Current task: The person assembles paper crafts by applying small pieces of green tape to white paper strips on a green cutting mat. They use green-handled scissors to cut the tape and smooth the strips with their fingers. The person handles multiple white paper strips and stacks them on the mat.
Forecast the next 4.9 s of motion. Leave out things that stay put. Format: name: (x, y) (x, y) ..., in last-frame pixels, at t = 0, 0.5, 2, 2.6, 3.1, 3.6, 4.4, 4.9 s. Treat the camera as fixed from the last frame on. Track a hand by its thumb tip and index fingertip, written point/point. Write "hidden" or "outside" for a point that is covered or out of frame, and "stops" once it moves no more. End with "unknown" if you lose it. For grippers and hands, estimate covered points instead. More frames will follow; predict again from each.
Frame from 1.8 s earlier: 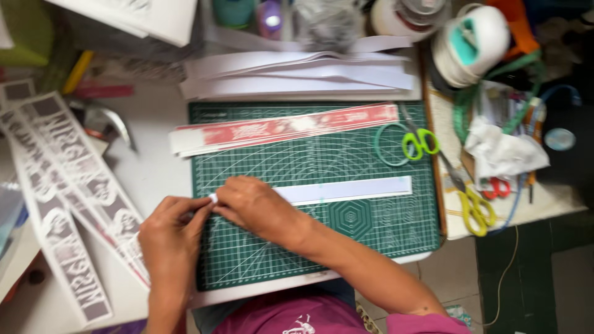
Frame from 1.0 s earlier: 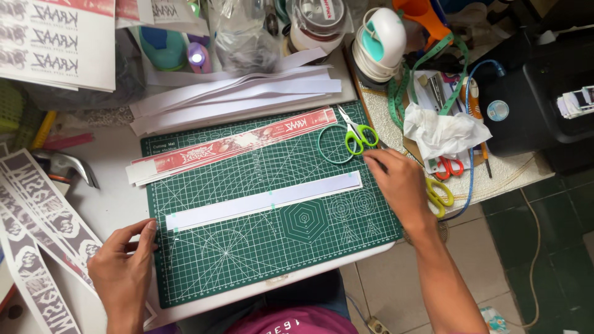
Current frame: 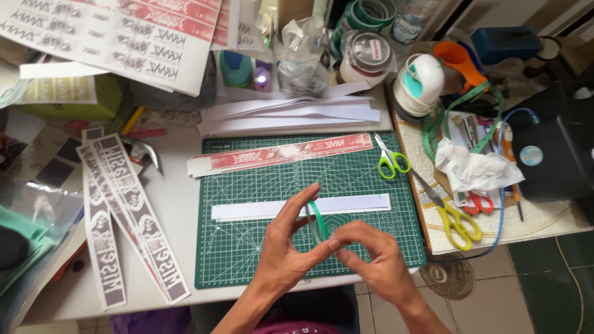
green tape roll: (316, 223) (302, 236) (308, 294) (289, 283) (283, 286) (287, 295) (288, 295) (291, 286)
small green-handled scissors: (389, 159) (389, 159) (389, 159) (394, 159) (359, 280) (349, 279) (348, 278) (328, 258)
left hand: (338, 244)/(319, 186) (320, 255)/(310, 199) (318, 319)/(322, 256) (296, 310)/(303, 240) (290, 314)/(301, 244) (293, 326)/(307, 258) (293, 324)/(305, 253) (303, 317)/(297, 238)
right hand: (338, 254)/(335, 240) (321, 237)/(316, 220) (332, 252)/(325, 251) (391, 164)/(400, 153) (372, 319)/(337, 274) (364, 313)/(330, 280) (358, 308)/(334, 280) (311, 277)/(313, 252)

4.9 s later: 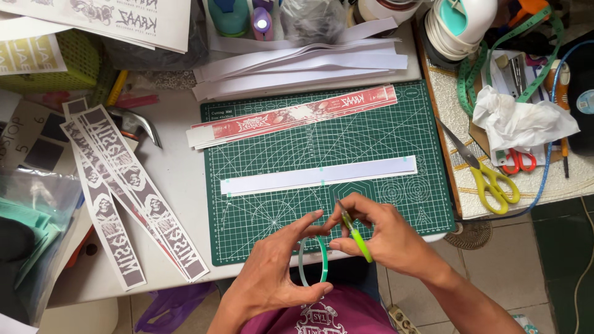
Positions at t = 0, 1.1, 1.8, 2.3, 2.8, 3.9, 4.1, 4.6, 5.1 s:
green tape roll: (313, 262) (313, 270) (309, 267) (311, 269) (311, 270) (315, 220) (317, 217) (318, 217) (317, 141)
small green-handled scissors: (353, 232) (349, 229) (371, 262) (368, 259) (365, 255) (395, 128) (401, 129) stops
left hand: (327, 290)/(316, 209) (327, 287)/(325, 233) (314, 291)/(316, 226) (316, 293)/(318, 227) (316, 294)/(320, 231) (333, 237)/(312, 178) (335, 237)/(321, 182) (335, 232)/(330, 184) (327, 164)/(342, 116)
right hand: (333, 249)/(334, 222) (327, 236)/(331, 215) (379, 302)/(349, 267) (370, 294)/(343, 260) (366, 287)/(346, 262) (391, 142)/(390, 132) (356, 185)/(350, 178) (348, 195)/(356, 187) (425, 194)/(430, 190)

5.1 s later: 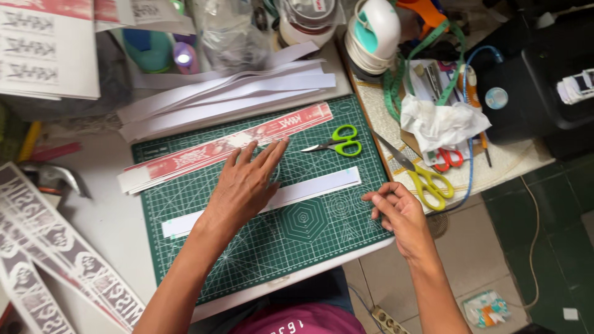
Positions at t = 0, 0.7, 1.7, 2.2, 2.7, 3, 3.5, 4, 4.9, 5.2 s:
left hand: (277, 185)/(283, 137) (335, 198)/(352, 158) (349, 180)/(351, 158) (351, 179)/(349, 166) (350, 177)/(349, 167) (352, 179)/(349, 167) (350, 177)/(347, 167) (351, 169)/(352, 159) (261, 262)/(248, 245) (252, 259)/(237, 241)
right hand: (375, 199)/(379, 195) (377, 195)/(382, 189) (376, 193)/(381, 188) (373, 195)/(371, 189) (366, 205)/(358, 188) (368, 211)/(357, 190) (370, 206)/(359, 189) (371, 199)/(360, 181) (383, 187)/(381, 172) (370, 171)/(365, 157)

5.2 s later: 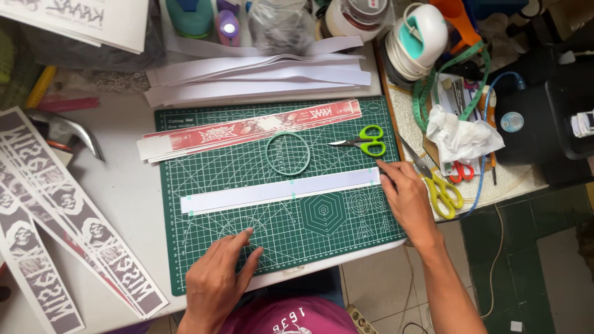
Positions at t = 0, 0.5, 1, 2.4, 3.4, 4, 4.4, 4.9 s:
white paper strip with green tape tabs: (282, 190) (282, 192) (287, 191) (272, 192) (264, 209) stops
left hand: (259, 248)/(247, 228) (260, 246)/(249, 226) (258, 244)/(249, 225) (205, 197)/(228, 176) (327, 250)/(349, 217) (344, 250)/(360, 214) stops
right hand: (382, 176)/(378, 161) (380, 175)/(383, 169) (381, 178)/(384, 169) (372, 186)/(369, 177) (376, 207)/(369, 193) (369, 210)/(358, 195) (371, 204)/(362, 197) (373, 208)/(361, 198)

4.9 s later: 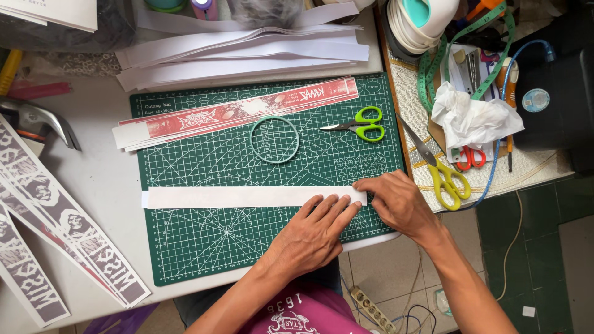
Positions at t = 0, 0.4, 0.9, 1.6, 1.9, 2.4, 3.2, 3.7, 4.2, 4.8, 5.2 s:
left hand: (339, 239)/(355, 201) (336, 239)/(350, 205) (337, 240)/(349, 208) (333, 239)/(350, 208) (336, 240)/(350, 207) (338, 240)/(352, 205) (339, 239)/(352, 208) (337, 241)/(351, 207) (335, 242)/(349, 211) (339, 237)/(352, 203) (343, 223)/(344, 198)
right hand: (374, 195)/(360, 185) (369, 211)/(362, 201) (389, 217)/(371, 203) (361, 217)/(363, 207) (360, 216)/(363, 205) (362, 221)/(364, 210) (363, 205)/(365, 200) (361, 206)/(364, 201) (362, 201)/(372, 194) (377, 219)/(363, 201) (371, 184)/(367, 171)

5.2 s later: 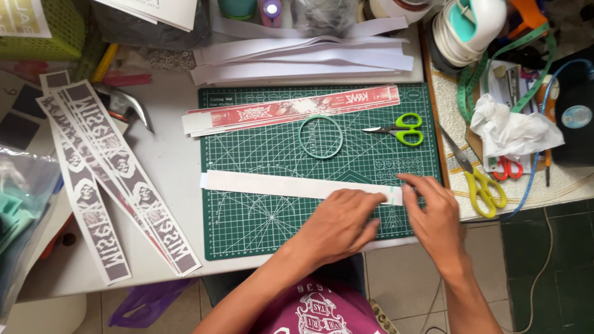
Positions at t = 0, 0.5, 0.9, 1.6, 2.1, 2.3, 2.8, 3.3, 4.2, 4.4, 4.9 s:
left hand: (377, 223)/(379, 199) (314, 227)/(307, 197) (317, 227)/(310, 195) (313, 225)/(309, 198) (297, 225)/(303, 192) (297, 220)/(304, 186) (299, 219)/(305, 185) (298, 220)/(305, 188) (299, 222)/(306, 196) (300, 223)/(305, 198) (303, 213)/(305, 193)
right hand: (404, 189)/(400, 177) (326, 193)/(316, 174) (326, 193)/(318, 177) (328, 189)/(315, 171) (327, 206)/(314, 192) (344, 204)/(322, 185) (328, 216)/(318, 204) (319, 204)/(321, 197) (319, 198)/(322, 190) (321, 206)/(316, 192) (328, 204)/(319, 187)

